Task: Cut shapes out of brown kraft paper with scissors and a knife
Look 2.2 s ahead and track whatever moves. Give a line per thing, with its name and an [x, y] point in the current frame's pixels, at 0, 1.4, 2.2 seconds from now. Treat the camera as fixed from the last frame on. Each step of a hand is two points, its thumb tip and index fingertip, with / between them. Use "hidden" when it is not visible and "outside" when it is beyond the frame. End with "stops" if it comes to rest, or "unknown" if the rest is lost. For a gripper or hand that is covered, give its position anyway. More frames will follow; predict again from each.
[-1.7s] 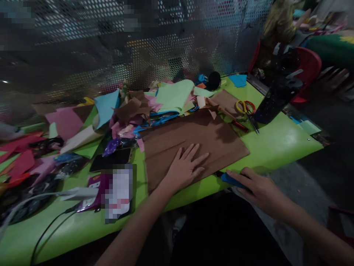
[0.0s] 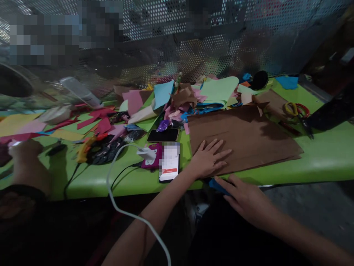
blue utility knife: [218, 187] [179, 109] [179, 109]
left hand: [226, 163]/[231, 150] [206, 143]/[202, 140] [207, 122]/[203, 110]
right hand: [226, 194]/[213, 178] [245, 138]/[235, 127] unknown

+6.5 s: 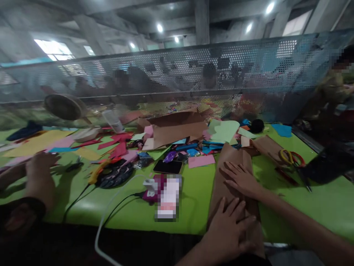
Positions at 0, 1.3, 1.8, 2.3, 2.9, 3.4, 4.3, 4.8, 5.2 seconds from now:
blue utility knife: [186, 147] [186, 147] [186, 147] [186, 147] [183, 149] [226, 141] [295, 190] [285, 204] [283, 203]
folded brown kraft paper: [235, 194] [230, 192] [227, 187] [230, 186] [229, 189] [227, 184] [227, 164] stops
right hand: [226, 181]/[221, 169] [220, 174]/[215, 164] [219, 173]/[215, 162] [221, 172]/[215, 161] [191, 149]/[187, 146] [233, 148]/[226, 139] [296, 201]/[288, 187] [293, 214]/[277, 199] [293, 215]/[276, 199]

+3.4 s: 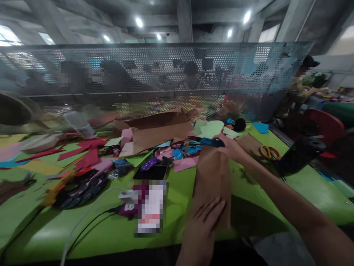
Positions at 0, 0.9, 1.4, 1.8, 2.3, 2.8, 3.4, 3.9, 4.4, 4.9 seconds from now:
blue utility knife: [211, 142] [274, 184] [266, 198] [265, 197] [265, 196] [266, 196] [264, 192] [262, 192] [262, 194] [259, 201]
folded brown kraft paper: [213, 186] [214, 164] [213, 163] stops
left hand: [208, 223]/[224, 202] [224, 200]/[225, 185] [224, 195]/[225, 185] [225, 196]/[228, 182] [226, 194]/[231, 179] [227, 186]/[229, 184] [225, 185]/[227, 184] [225, 186]/[227, 183] [226, 186]/[229, 183] [232, 191]/[235, 178]
right hand: [219, 148]/[211, 140] [275, 194]/[268, 181] [273, 206]/[260, 194] [273, 208]/[259, 194] [273, 207]/[260, 194] [275, 207]/[263, 194] [271, 203]/[260, 191] [270, 202]/[257, 190] [272, 204]/[257, 192] [269, 212]/[255, 200]

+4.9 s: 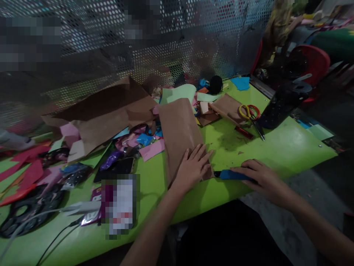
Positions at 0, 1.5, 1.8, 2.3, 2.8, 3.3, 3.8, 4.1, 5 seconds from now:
blue utility knife: [232, 175] [239, 183] [242, 180] [240, 182] [234, 186] [230, 185] [223, 186] [222, 186] [217, 190]
right hand: [245, 177]/[232, 170] [252, 188]/[240, 177] [254, 186]/[243, 176] [253, 188]/[241, 177] [247, 192]/[235, 181] [242, 191]/[229, 180] [236, 192]/[223, 181] [235, 191]/[223, 181] [228, 196]/[216, 185]

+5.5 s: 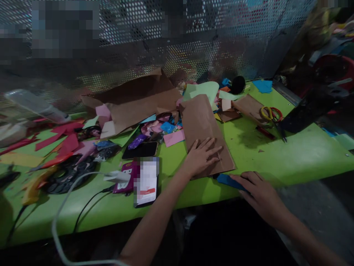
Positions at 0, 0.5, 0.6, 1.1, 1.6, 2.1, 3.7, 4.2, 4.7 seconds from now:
blue utility knife: [230, 181] [223, 183] [219, 182] [216, 184] [216, 157] [195, 121] hidden hidden hidden
folded brown kraft paper: [206, 135] [206, 136] [206, 136] [206, 136] [204, 136] [205, 144] [221, 118] [218, 123] [217, 131]
brown kraft paper strip: hidden hidden hidden hidden hidden hidden [168, 111] [157, 112] [147, 113]
right hand: [243, 188]/[231, 177] [235, 188]/[222, 178] [232, 188]/[220, 178] [227, 190]/[214, 180] [223, 165]/[212, 154] [200, 125]/[194, 117] [235, 109]/[234, 115] [233, 111]/[230, 112] [230, 115]/[224, 114]

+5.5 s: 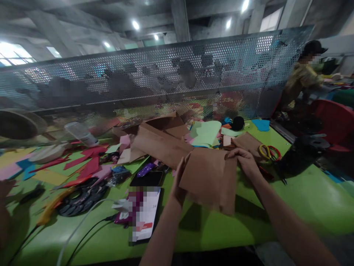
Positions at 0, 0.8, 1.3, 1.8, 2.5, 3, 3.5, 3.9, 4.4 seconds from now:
folded brown kraft paper: [210, 177] [207, 165] [208, 180] [212, 184] [210, 178] [214, 188] [211, 187] stops
right hand: [234, 159]/[230, 158] [235, 168]/[229, 170] [228, 162]/[223, 155] [225, 165]/[225, 164] [227, 172]/[226, 167] [234, 193]/[231, 171] [234, 194]/[230, 174] [237, 196]/[233, 178] [238, 212]/[231, 191]

